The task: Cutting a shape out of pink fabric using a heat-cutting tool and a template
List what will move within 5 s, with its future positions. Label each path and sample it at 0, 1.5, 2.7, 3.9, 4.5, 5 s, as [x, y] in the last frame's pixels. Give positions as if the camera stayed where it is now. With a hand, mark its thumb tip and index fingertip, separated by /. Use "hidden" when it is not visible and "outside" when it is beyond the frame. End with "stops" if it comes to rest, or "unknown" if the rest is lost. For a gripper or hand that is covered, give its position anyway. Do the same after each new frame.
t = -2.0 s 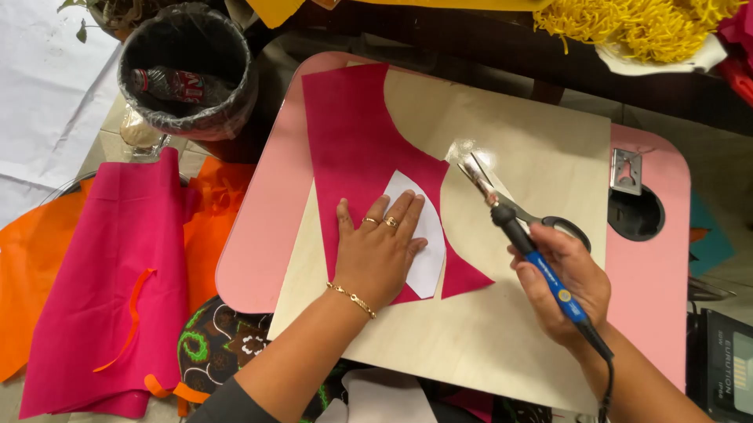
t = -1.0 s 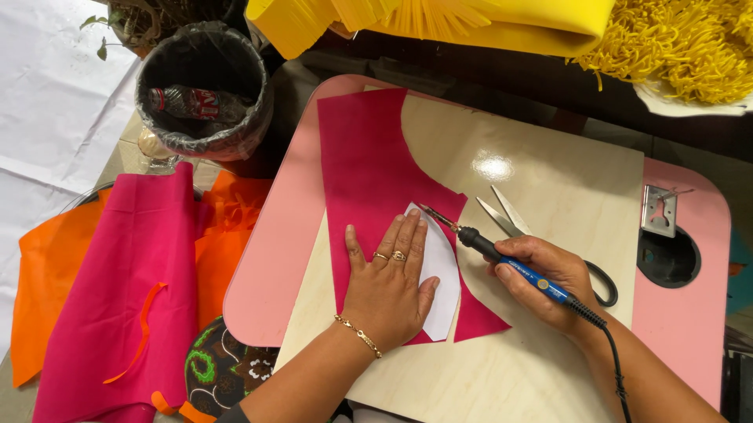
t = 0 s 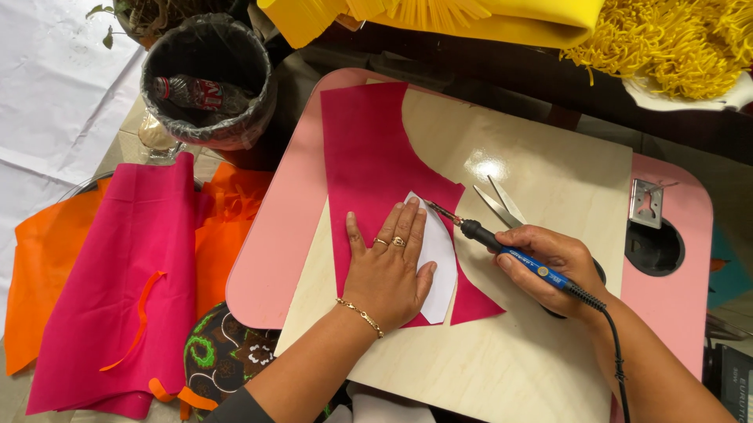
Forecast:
blue and black soldering iron: [504, 249] [520, 289] [513, 317] [508, 350] [503, 369] [513, 399]
left hand: [432, 266]/[422, 213] [436, 269]/[433, 217] [434, 269]/[438, 227] [444, 275]/[439, 229] stops
right hand: [507, 260]/[499, 244] [520, 296]/[513, 282] [512, 327]/[509, 314] [503, 356]/[504, 349] [499, 373]/[501, 364] [507, 405]/[511, 394]

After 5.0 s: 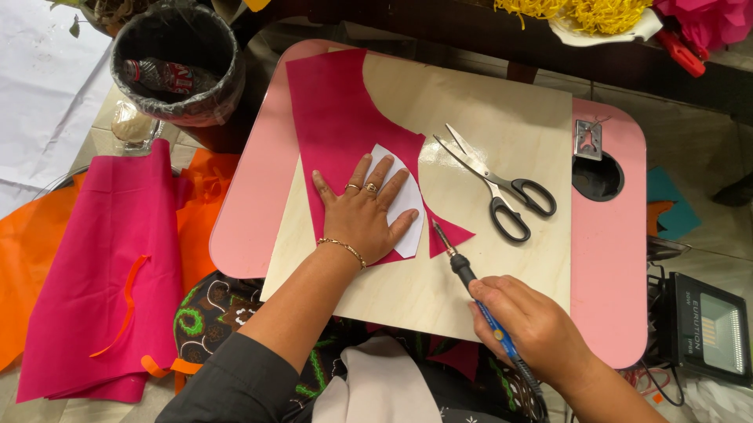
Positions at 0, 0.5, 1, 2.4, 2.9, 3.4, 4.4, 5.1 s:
blue and black soldering iron: [475, 294] [477, 167] [500, 132] [515, 222] [405, 285] [398, 286] [378, 261] [365, 248]
triangular pink fabric scrap: [447, 237] [438, 238] [469, 186] [451, 159] stops
left hand: [416, 209]/[405, 170] [411, 213]/[404, 175] [409, 212]/[403, 175] [371, 191]/[394, 180] [370, 186]/[381, 175] [372, 182]/[394, 163] [367, 179]/[400, 163] [377, 159]/[399, 160]
right hand: [471, 302]/[472, 289] [427, 208]/[463, 170] [453, 166]/[490, 133] [502, 227]/[511, 205] [403, 287]/[402, 274] [393, 287]/[387, 277] [372, 255]/[378, 250] [363, 243]/[367, 240]

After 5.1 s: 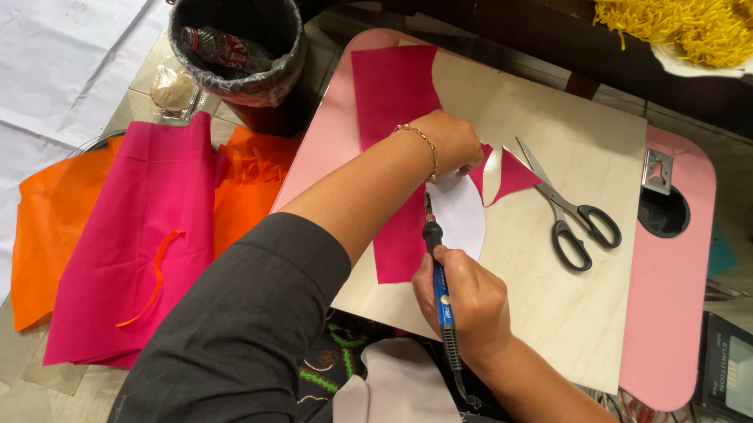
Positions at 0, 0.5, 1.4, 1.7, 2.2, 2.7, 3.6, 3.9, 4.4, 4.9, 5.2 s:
blue and black soldering iron: [438, 264] [435, 262] [432, 266] [434, 269] [436, 272] [441, 280] [451, 286] [454, 290] [460, 292] [466, 295] [468, 296]
left hand: [437, 164]/[459, 168] [440, 163]/[457, 168] [417, 165]/[436, 177] [412, 172]/[436, 181] [409, 169]/[432, 183] [424, 190]/[434, 182] [418, 179]/[431, 182] [418, 176]/[432, 180] [421, 187]/[430, 181] [428, 205]/[435, 181] [429, 208]/[435, 182]
right hand: [435, 258]/[440, 257] [432, 255]/[439, 254] [429, 259]/[436, 257] [429, 261]/[435, 262] [429, 265]/[436, 266] [434, 274]/[441, 273] [443, 280]/[452, 278] [444, 283]/[453, 282] [451, 285]/[460, 286] [456, 288]/[465, 287] [457, 290]/[467, 289]

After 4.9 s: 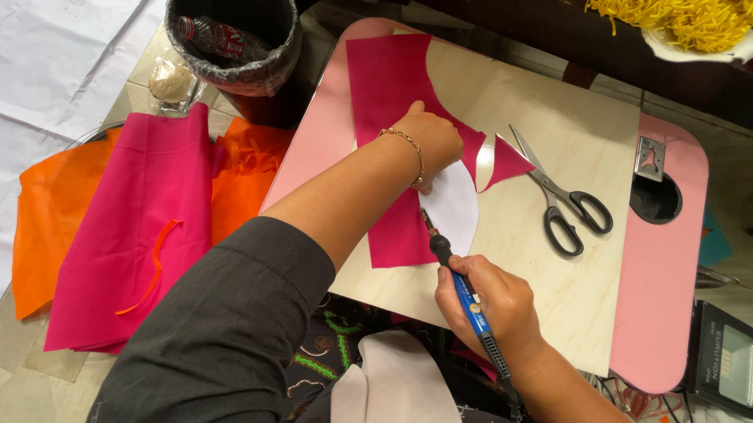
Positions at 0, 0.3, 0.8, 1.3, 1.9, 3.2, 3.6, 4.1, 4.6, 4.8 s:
blue and black soldering iron: [456, 276] [458, 277] [461, 283] [462, 287] [466, 292] [472, 299] [475, 303] [480, 305] stops
left hand: [421, 192]/[429, 169] [423, 195]/[429, 170] [422, 194]/[430, 169] [422, 194]/[432, 169] [410, 177]/[428, 181] [407, 219]/[421, 189] [405, 220]/[421, 188] [404, 220]/[421, 188] [423, 210]/[426, 183] [419, 207]/[431, 182]
right hand: [447, 269]/[456, 269] [448, 272]/[457, 271] [451, 279]/[459, 278] [453, 287]/[461, 284] [455, 289]/[463, 288] [459, 297]/[468, 292] [464, 301]/[471, 296] [469, 304]/[476, 299] stops

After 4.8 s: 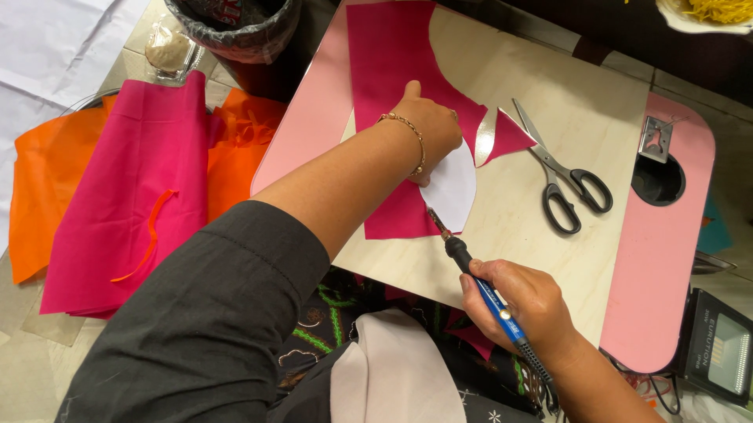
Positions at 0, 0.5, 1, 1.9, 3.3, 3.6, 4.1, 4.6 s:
blue and black soldering iron: [479, 278] [488, 278] [493, 279] [495, 284] [504, 294] [507, 297] [509, 301] [513, 304]
left hand: [417, 180]/[431, 156] [425, 190]/[440, 156] [422, 191]/[442, 158] [426, 200]/[445, 159] [439, 216]/[448, 159] [433, 211]/[444, 160] [443, 223]/[448, 162] [442, 221]/[446, 162]
right hand: [466, 277]/[473, 272] [474, 276]/[484, 274] [479, 279]/[488, 272] [483, 285]/[493, 279] [493, 295]/[504, 287] [495, 299]/[506, 291] [499, 303]/[508, 295] [504, 306]/[515, 300]

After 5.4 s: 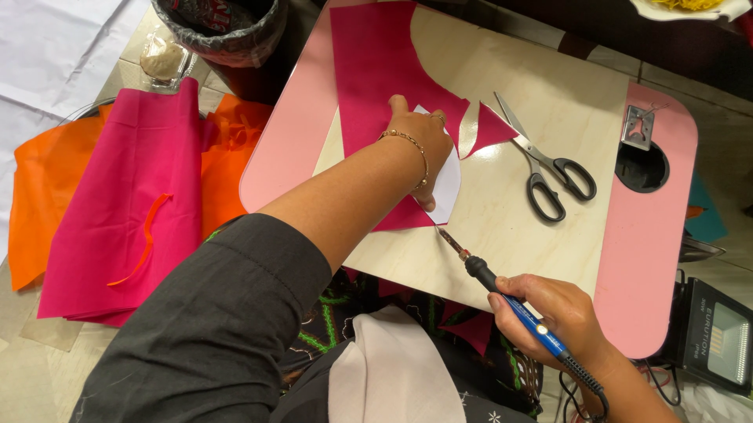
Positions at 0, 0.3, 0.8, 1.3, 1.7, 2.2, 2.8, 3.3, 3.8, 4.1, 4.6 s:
blue and black soldering iron: [502, 295] [506, 297] [537, 295] [521, 143] [497, 139] [494, 134] [493, 134] [496, 144] [579, 156] [590, 142] [480, 99]
left hand: [428, 214]/[434, 154] [428, 214]/[431, 156] [430, 214]/[436, 148] [431, 211]/[433, 137] [424, 194]/[393, 124] [399, 240]/[396, 212] [405, 214]/[399, 185] [454, 195]/[434, 154] [445, 223]/[432, 170] [444, 244]/[428, 188] [460, 242]/[427, 193]
right hand: [494, 298]/[502, 289] [496, 300]/[504, 290] [530, 296]/[529, 288] [446, 181]/[505, 145] [434, 189]/[484, 136] [437, 193]/[479, 135] [438, 192]/[478, 136] [439, 187]/[484, 140] [560, 161]/[585, 114] [619, 130]/[595, 133] [481, 87]/[473, 100]

